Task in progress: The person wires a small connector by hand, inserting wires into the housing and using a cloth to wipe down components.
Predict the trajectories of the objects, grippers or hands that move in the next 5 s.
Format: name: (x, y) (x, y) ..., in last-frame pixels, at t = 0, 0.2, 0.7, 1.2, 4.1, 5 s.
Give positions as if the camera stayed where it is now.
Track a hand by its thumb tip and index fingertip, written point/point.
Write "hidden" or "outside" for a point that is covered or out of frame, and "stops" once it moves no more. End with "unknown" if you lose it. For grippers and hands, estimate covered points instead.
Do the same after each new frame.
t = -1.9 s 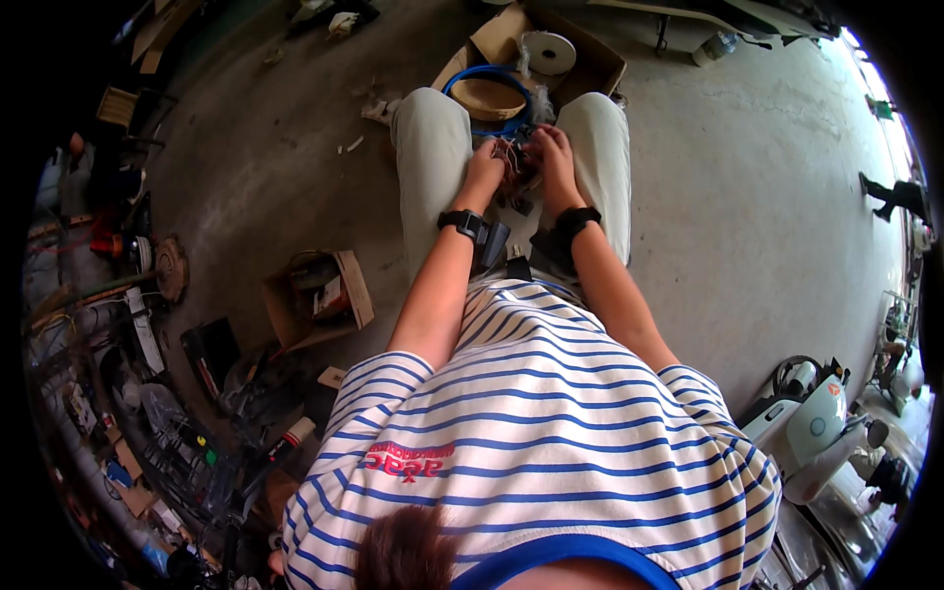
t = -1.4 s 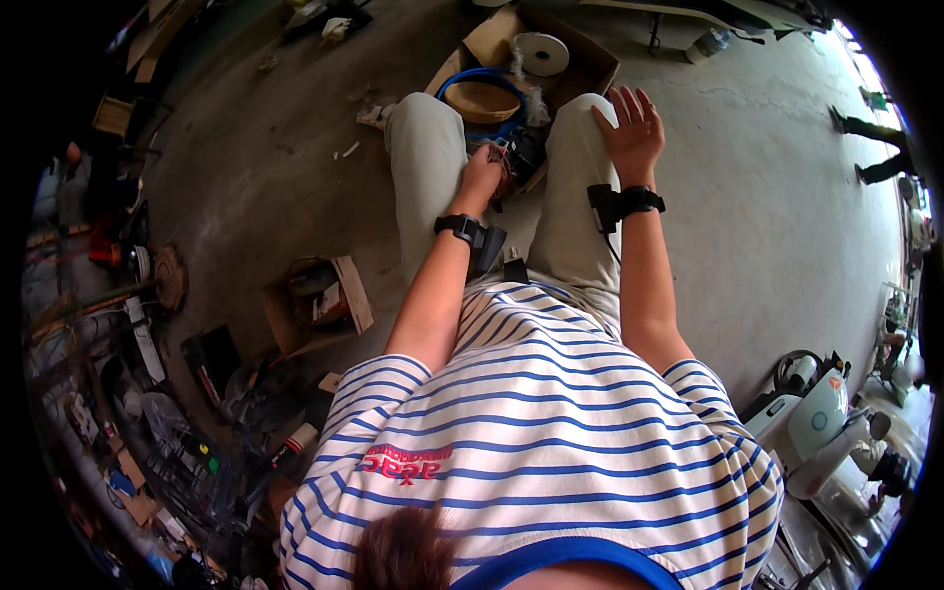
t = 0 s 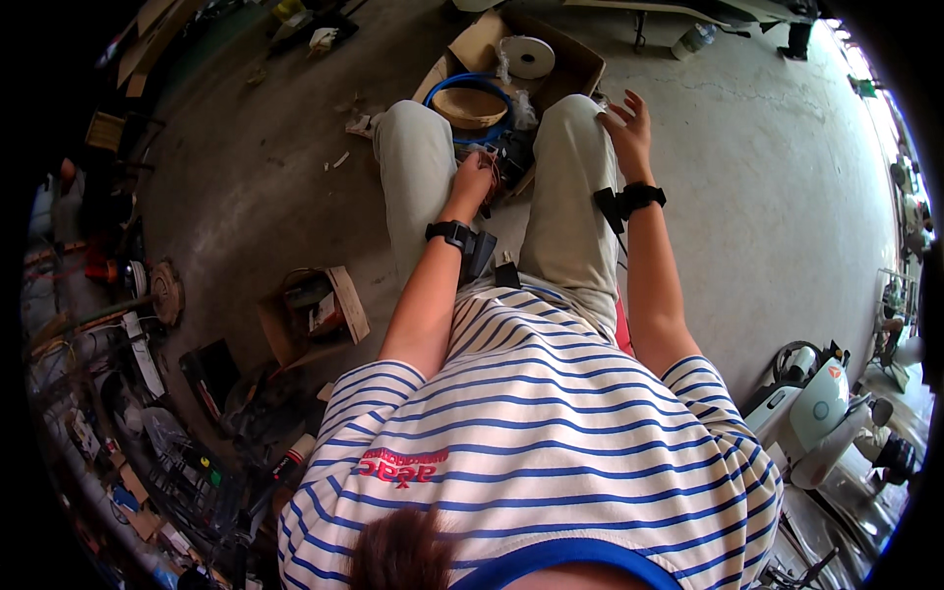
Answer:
right hand: (600, 114)/(624, 92) (592, 115)/(615, 88) (594, 108)/(612, 85) (569, 121)/(569, 91) (488, 176)/(486, 178) (486, 175)/(485, 179)

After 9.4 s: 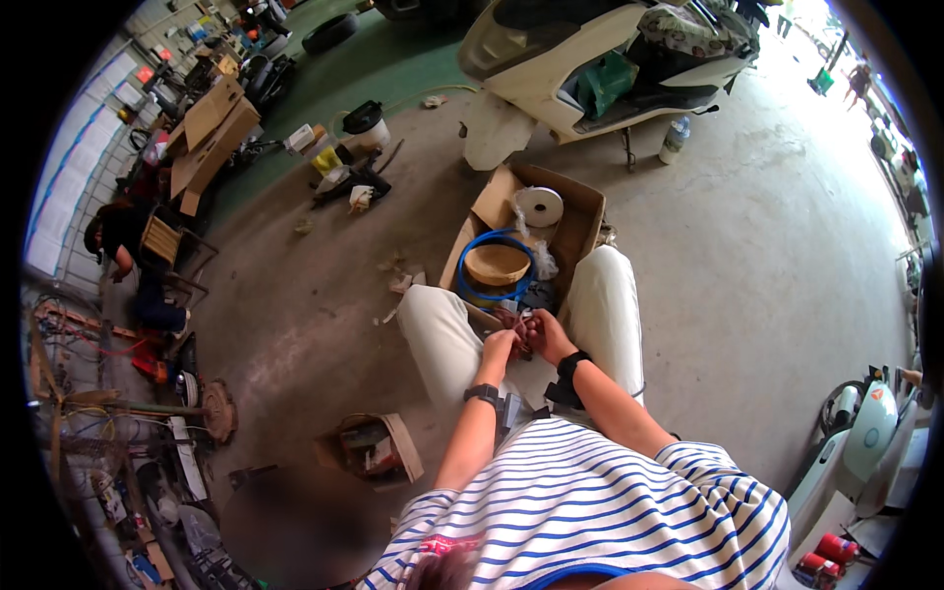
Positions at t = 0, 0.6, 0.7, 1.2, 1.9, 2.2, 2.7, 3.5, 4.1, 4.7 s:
bundle of thin coloured wires with white connectors: (516, 322) (511, 320) (509, 322) (488, 321) (501, 314) (498, 319) (498, 321) (502, 323) (499, 322) (497, 317)
left hand: (512, 334)/(518, 338) (505, 321)/(513, 324) (502, 322)/(510, 316) (489, 323)/(467, 307) (508, 331)/(507, 330) (508, 328)/(506, 328) (505, 327)/(504, 335) (506, 332)/(507, 339) (504, 330)/(507, 333) (510, 329)/(512, 324)
right hand: (532, 312)/(528, 320) (524, 317)/(525, 323) (524, 316)/(523, 322) (506, 328)/(501, 335) (513, 324)/(512, 321) (510, 326)/(511, 321) (509, 333)/(511, 327) (507, 336)/(510, 325) (511, 331)/(513, 337) (519, 319)/(511, 326)

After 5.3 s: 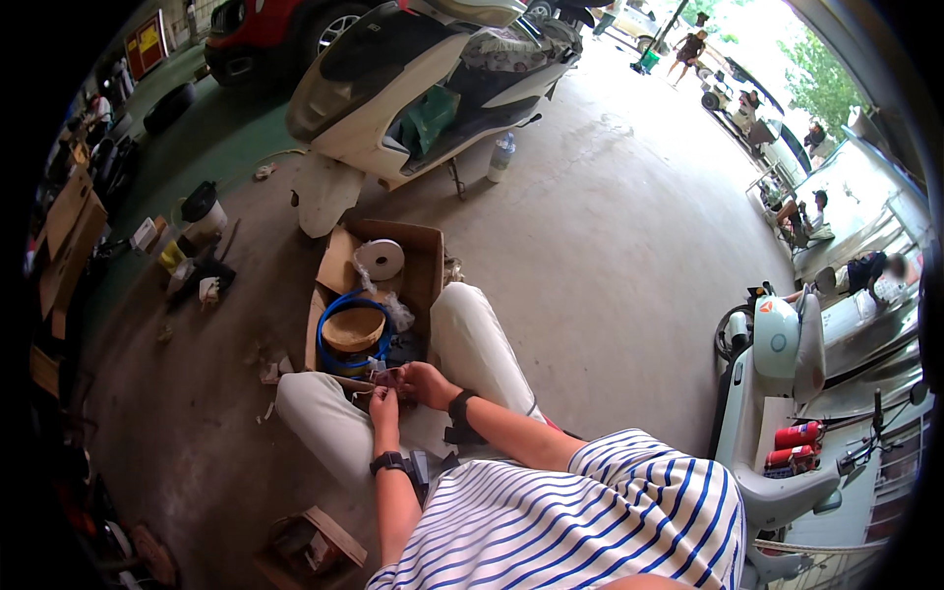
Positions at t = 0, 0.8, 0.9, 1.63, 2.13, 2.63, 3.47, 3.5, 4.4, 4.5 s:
right hand: (405, 368)/(402, 374) (399, 382)/(394, 383) (397, 383)/(395, 388) (400, 385)/(400, 391) (400, 391)/(404, 392) (393, 380)/(388, 390) (408, 354)/(403, 359) (404, 359)/(399, 364) (396, 400)/(399, 401) (398, 399)/(402, 400)

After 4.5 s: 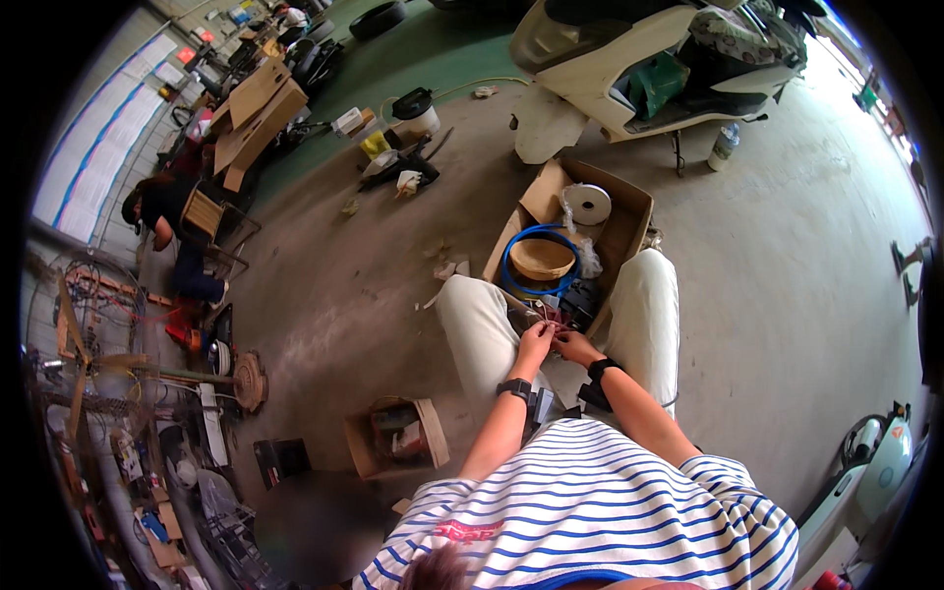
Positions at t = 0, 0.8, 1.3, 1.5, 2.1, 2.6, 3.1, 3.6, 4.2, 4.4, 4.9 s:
bundle of thin coloured wires with white connectors: (549, 317) (578, 287) (577, 313) (591, 259) stops
maroon cloth: (547, 328) (547, 328) (547, 328) (547, 328) (530, 321) (505, 277) (556, 320) (567, 325) (537, 317) (520, 370) (519, 343)
left hand: (550, 325)/(555, 323) (539, 333)/(541, 329) (537, 352)/(539, 349) (524, 371)/(526, 370) (550, 367)/(553, 367) (548, 333)/(544, 324) (570, 311)/(569, 301) (539, 319)/(536, 317) (492, 334)/(514, 346) (508, 350)/(525, 353) (500, 363)/(504, 353)
right hand: (547, 340)/(550, 343) (576, 309)/(581, 316) (582, 313)/(577, 325) (556, 313)/(554, 320) (552, 342)/(552, 341) (543, 277)/(541, 288) (582, 305)/(580, 299) (610, 290)/(605, 288) (550, 334)/(536, 312) (552, 365)/(533, 358) (543, 356)/(533, 343)

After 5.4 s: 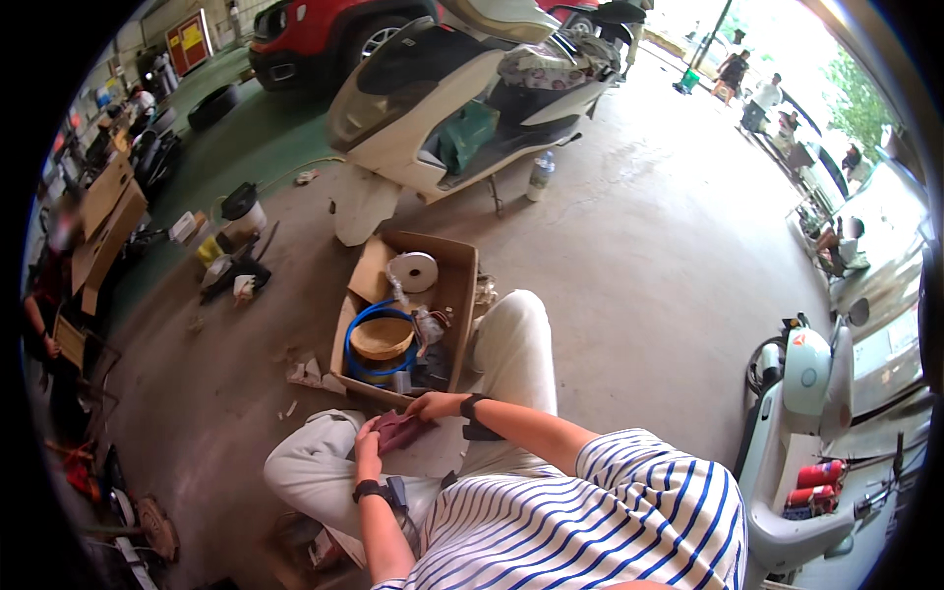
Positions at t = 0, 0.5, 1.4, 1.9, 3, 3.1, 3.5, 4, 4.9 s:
maroon cloth: (398, 431) (420, 442) (408, 428) (437, 443) (416, 408) (401, 394) (411, 401) (414, 403) (411, 383)
left hand: (377, 436)/(381, 419) (387, 424)/(391, 425) (391, 437)/(392, 426) (419, 448)/(425, 441) (405, 415)/(405, 403) (403, 416)/(401, 404) (416, 427)/(417, 425) (440, 434)/(439, 432) (439, 399)/(442, 404)
right hand: (423, 419)/(405, 418) (410, 431)/(408, 430) (410, 408)/(409, 406) (437, 425)/(436, 426) (425, 386)/(425, 381) (422, 385)/(423, 380) (426, 407)/(431, 404) (431, 410)/(428, 398) (417, 387)/(418, 380)

